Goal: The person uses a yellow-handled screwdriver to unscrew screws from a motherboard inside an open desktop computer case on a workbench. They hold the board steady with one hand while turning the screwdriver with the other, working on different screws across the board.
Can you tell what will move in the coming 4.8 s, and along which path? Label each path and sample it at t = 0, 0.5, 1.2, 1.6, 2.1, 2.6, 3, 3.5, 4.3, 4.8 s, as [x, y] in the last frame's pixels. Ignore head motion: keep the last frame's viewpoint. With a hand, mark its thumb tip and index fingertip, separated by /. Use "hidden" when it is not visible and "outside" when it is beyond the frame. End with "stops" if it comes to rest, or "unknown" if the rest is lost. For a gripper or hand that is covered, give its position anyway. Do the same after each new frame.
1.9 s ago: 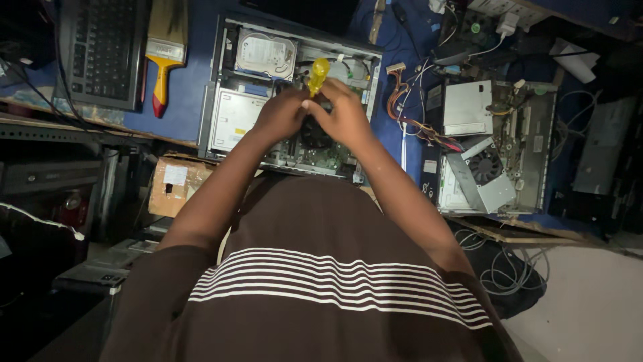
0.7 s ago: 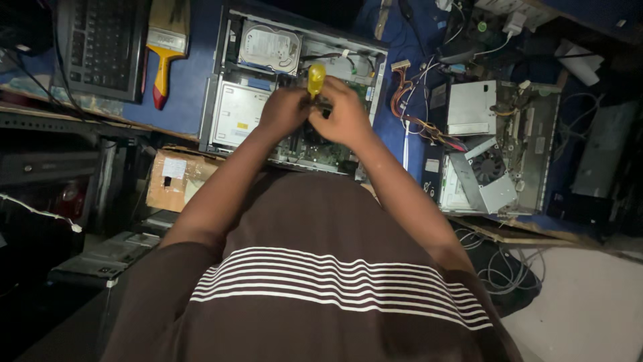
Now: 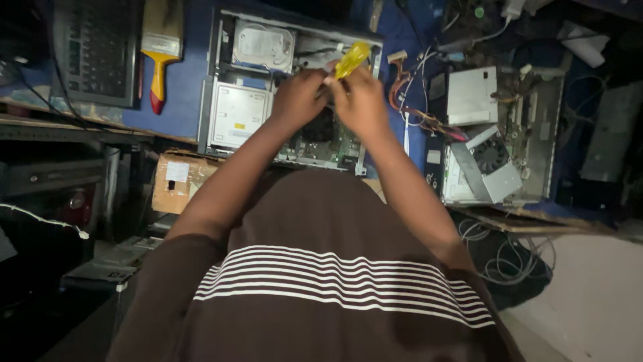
yellow-handled screwdriver: [344, 68] [358, 78] [355, 86] [358, 89] [358, 80] [355, 106] [360, 95] [360, 92] [355, 95] [359, 97]
left hand: [331, 91]/[331, 75] [342, 106]/[341, 99] [341, 111]/[340, 104] [342, 109]/[343, 103] [342, 108]/[345, 100] [344, 119]/[342, 109] [348, 113]/[356, 104] [359, 110]/[368, 96] [353, 111]/[357, 103] [348, 116]/[351, 105]
right hand: [330, 81]/[333, 69] [345, 91]/[347, 79] [343, 100]/[344, 86] [345, 100]/[345, 85] [358, 87]/[373, 61] [369, 85]/[361, 114] [377, 65]/[365, 71] [384, 66]/[384, 88] [367, 78]/[360, 87] [348, 88]/[365, 84]

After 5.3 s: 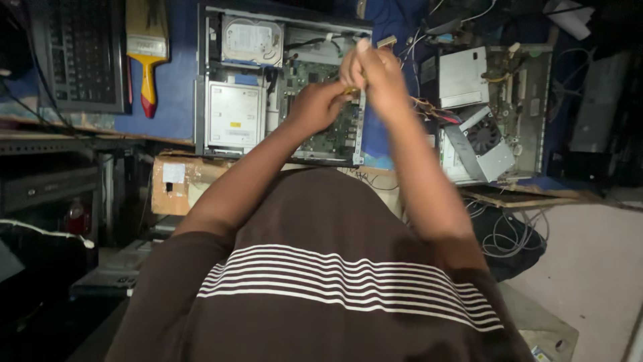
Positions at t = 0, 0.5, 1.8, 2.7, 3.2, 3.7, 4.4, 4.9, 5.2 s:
yellow-handled screwdriver: [352, 88] [346, 107] [358, 95] [337, 101] [356, 92] [363, 73] [347, 65] [342, 70] [340, 65]
left hand: [345, 100]/[354, 91] [342, 113]/[349, 105] [341, 111]/[344, 100] [335, 110]/[338, 104] [339, 105]/[339, 97] [342, 93]/[347, 80] [334, 92]/[333, 78] [335, 93]/[333, 84] [335, 92]/[328, 82]
right hand: [367, 42]/[365, 83] [363, 90]/[373, 114] [343, 99]/[354, 86] [343, 83]/[350, 104] [340, 90]/[351, 85] [365, 77]/[367, 62] [354, 69]/[354, 52] [365, 43]/[341, 57] [345, 70]/[341, 44]

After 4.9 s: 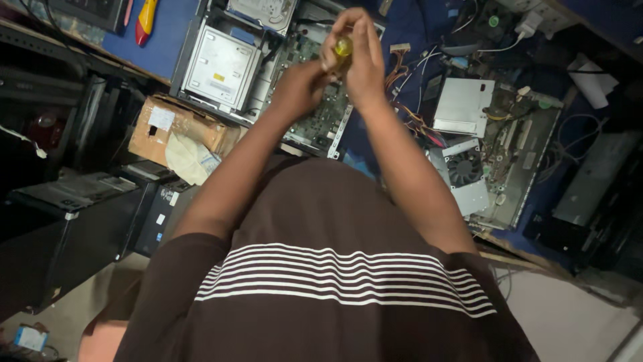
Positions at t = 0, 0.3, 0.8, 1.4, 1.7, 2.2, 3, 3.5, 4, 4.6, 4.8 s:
yellow-handled screwdriver: [340, 54] [339, 48] [336, 56] [336, 55] [337, 51] [334, 68] [358, 79] [386, 111] [392, 159] [352, 92] [346, 68]
left hand: [331, 80]/[331, 70] [331, 78]/[327, 65] [332, 80]/[327, 71] [329, 82]/[330, 66] [328, 81]/[325, 58] [326, 81]/[323, 66] [324, 119]/[338, 74] [311, 120]/[328, 77] [315, 120]/[333, 74] [279, 95]/[277, 91] [278, 95]/[275, 91]
right hand: [363, 27]/[339, 37] [335, 49]/[341, 23] [357, 43]/[339, 40] [349, 57]/[334, 36] [332, 62]/[339, 46] [322, 79]/[330, 59] [347, 82]/[350, 54] [377, 110]/[389, 91] [389, 154]/[408, 144] [346, 90]/[355, 78] [339, 65]/[346, 52]

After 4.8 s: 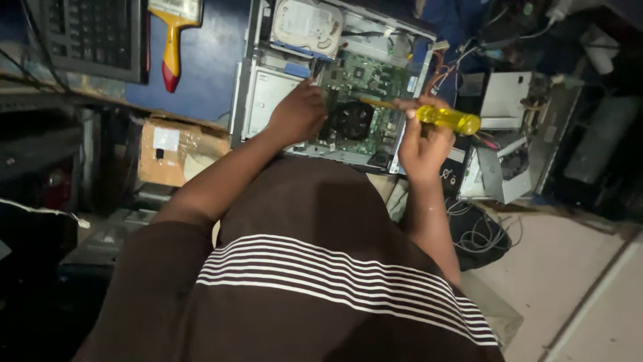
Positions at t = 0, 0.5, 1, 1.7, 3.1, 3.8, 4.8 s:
yellow-handled screwdriver: [420, 114] [409, 91] [401, 78] [400, 64] [399, 66] [385, 82] [403, 89]
left hand: [322, 120]/[317, 117] [323, 120]/[319, 117] [324, 121]/[320, 118] [369, 98]/[366, 90] [369, 94]/[369, 88] [366, 101]/[363, 92] [374, 105]/[372, 87]
right hand: [412, 111]/[420, 100] [402, 91]/[410, 75] [397, 80]/[399, 62] [400, 69]/[428, 38] [454, 32]/[402, 58] [445, 64]/[399, 59] [377, 88]/[390, 87]

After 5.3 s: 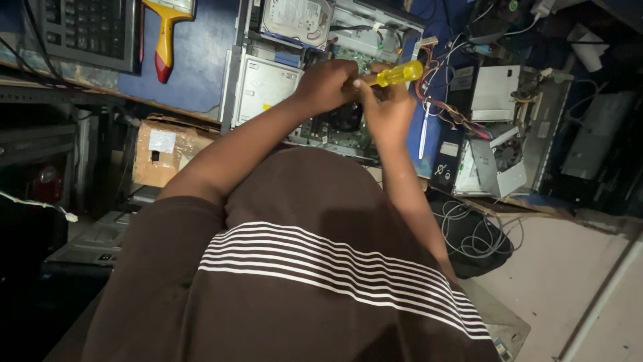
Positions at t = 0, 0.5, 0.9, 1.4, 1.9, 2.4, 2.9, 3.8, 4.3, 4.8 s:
yellow-handled screwdriver: [382, 78] [469, 126] [467, 159] [457, 154] [426, 107] [402, 78] [384, 80] [382, 84] [386, 66] [389, 83]
left hand: [364, 93]/[351, 80] [340, 136]/[355, 88] [342, 133]/[355, 89] [339, 133]/[354, 94] [317, 131]/[320, 94] [317, 132]/[319, 94] [317, 131]/[322, 93] [330, 109]/[339, 82] [355, 92]/[353, 79] [357, 99]/[353, 93]
right hand: [362, 82]/[370, 69] [438, 115]/[456, 100] [447, 150]/[464, 142] [435, 145]/[449, 135] [402, 99]/[409, 91] [380, 75]/[384, 65] [369, 79]/[370, 70] [367, 83]/[361, 74] [388, 48]/[402, 30] [396, 60]/[421, 45]

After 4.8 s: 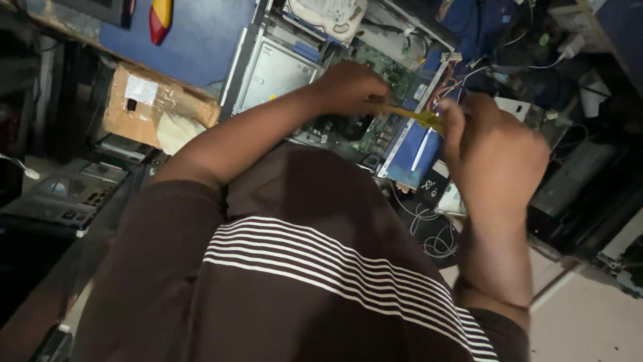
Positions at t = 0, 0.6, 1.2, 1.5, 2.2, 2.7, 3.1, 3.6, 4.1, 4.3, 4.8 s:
yellow-handled screwdriver: [420, 118] [409, 107] [395, 90] [337, 81] [272, 79] [334, 97] [344, 101] [334, 95] [338, 98] stops
black CPU cooler fan: [352, 123] [352, 123] [352, 123] [350, 117] [369, 124] [398, 156] [530, 156] [525, 124] [522, 120] [522, 121] [527, 123]
left hand: [378, 115]/[375, 107] [382, 112]/[383, 105] [389, 107]/[389, 99] [364, 101]/[371, 97] [266, 111]/[266, 101] [318, 125]/[317, 119] [328, 129]/[325, 122] [331, 124]/[326, 115] [333, 124]/[326, 113] stops
right hand: [443, 113]/[472, 105] [435, 140]/[438, 111] [444, 133]/[452, 106] [346, 144]/[373, 96] [353, 146]/[390, 112] [381, 175]/[424, 151] [508, 157]/[563, 161] [503, 127]/[552, 116] [500, 123]/[545, 111] [500, 122]/[554, 111] [510, 119]/[559, 109]

